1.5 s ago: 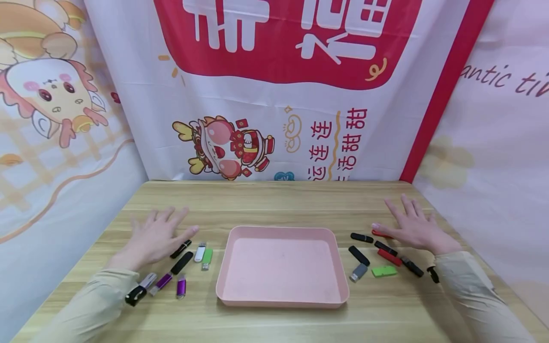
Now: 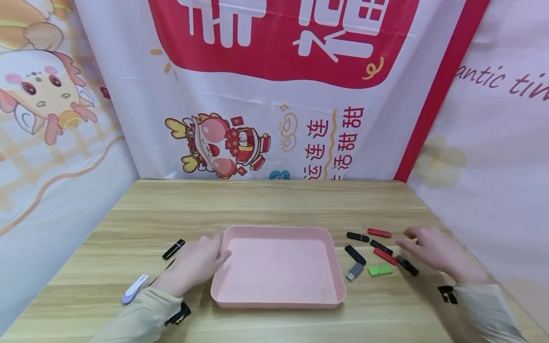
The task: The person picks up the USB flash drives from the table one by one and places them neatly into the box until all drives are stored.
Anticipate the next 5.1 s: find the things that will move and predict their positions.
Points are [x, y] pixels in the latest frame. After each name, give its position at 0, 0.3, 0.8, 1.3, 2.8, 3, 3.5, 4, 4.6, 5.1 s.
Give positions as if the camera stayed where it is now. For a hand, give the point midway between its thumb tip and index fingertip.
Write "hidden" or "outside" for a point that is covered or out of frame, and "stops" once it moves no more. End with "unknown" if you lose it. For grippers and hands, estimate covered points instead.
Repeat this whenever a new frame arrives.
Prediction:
black USB drive with translucent cap: [407, 266] [407, 266] [407, 266] [408, 265] [400, 245] [391, 239] [346, 234] [325, 234] [312, 242] [307, 241]
right hand: [392, 240] [395, 246] [402, 251] [402, 262] [398, 251] [389, 243] [345, 236] [323, 240] [310, 243] [310, 241]

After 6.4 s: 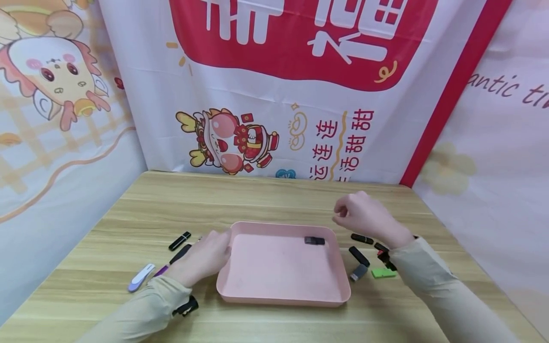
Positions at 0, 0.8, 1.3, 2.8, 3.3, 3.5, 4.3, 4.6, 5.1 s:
rounded red USB drive: [384, 236] [384, 236] [384, 236] [381, 235] [379, 235] [378, 235] [377, 234] [375, 232] [376, 229]
right hand: [330, 218] [381, 225] [385, 226] [379, 237] [375, 238] [375, 238] [373, 237] [372, 236] [371, 233]

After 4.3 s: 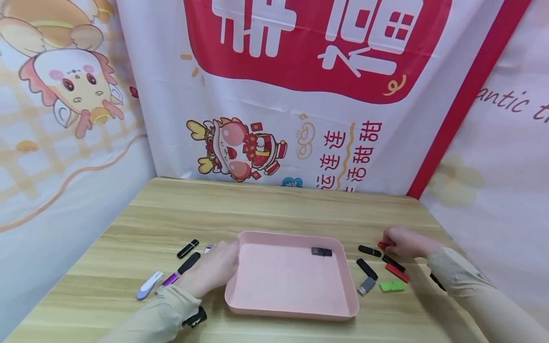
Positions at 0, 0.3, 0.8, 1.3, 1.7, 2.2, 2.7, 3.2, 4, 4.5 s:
rounded red USB drive: [385, 245] [383, 243] [384, 240] [382, 228] [367, 222] [350, 226] [330, 235] [321, 249] [320, 257] [320, 255]
right hand: [381, 248] [380, 247] [379, 244] [377, 231] [363, 225] [345, 229] [324, 240] [315, 252] stops

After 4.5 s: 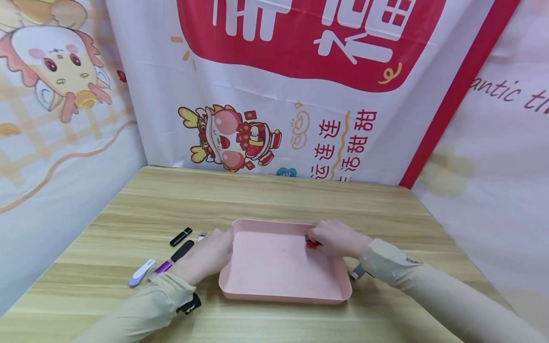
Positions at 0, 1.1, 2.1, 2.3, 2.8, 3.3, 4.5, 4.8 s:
right hand: [310, 246] [352, 232] [386, 242] [387, 245] [388, 252] [388, 255] [387, 259] [386, 259]

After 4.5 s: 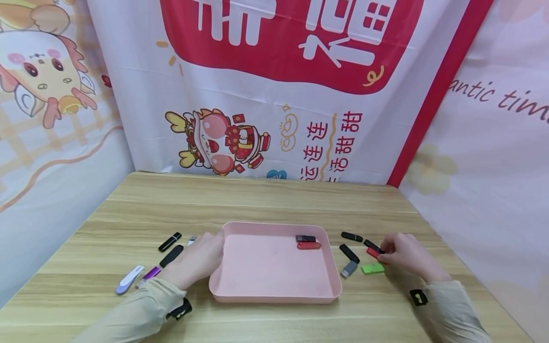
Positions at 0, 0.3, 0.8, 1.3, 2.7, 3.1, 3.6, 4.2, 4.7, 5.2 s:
rectangular red USB drive: [376, 254] [375, 254] [376, 255] [375, 255] [375, 250] [374, 248] [365, 240] [337, 229] [320, 234] [310, 248]
right hand: [375, 256] [374, 257] [375, 259] [374, 260] [375, 257] [374, 255] [364, 247] [337, 234] [319, 240] [311, 248]

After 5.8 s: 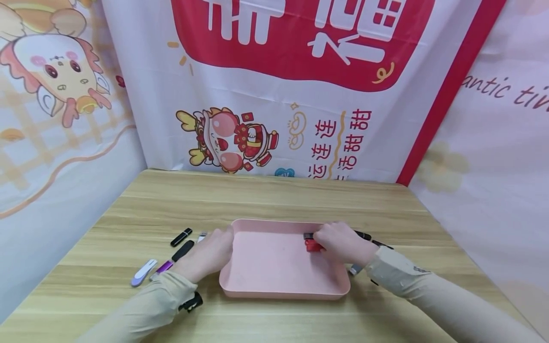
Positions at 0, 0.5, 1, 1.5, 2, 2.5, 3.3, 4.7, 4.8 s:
right hand: [317, 248] [317, 248] [316, 247] [316, 248] [319, 238] [342, 220] [348, 228] [358, 236] [359, 237]

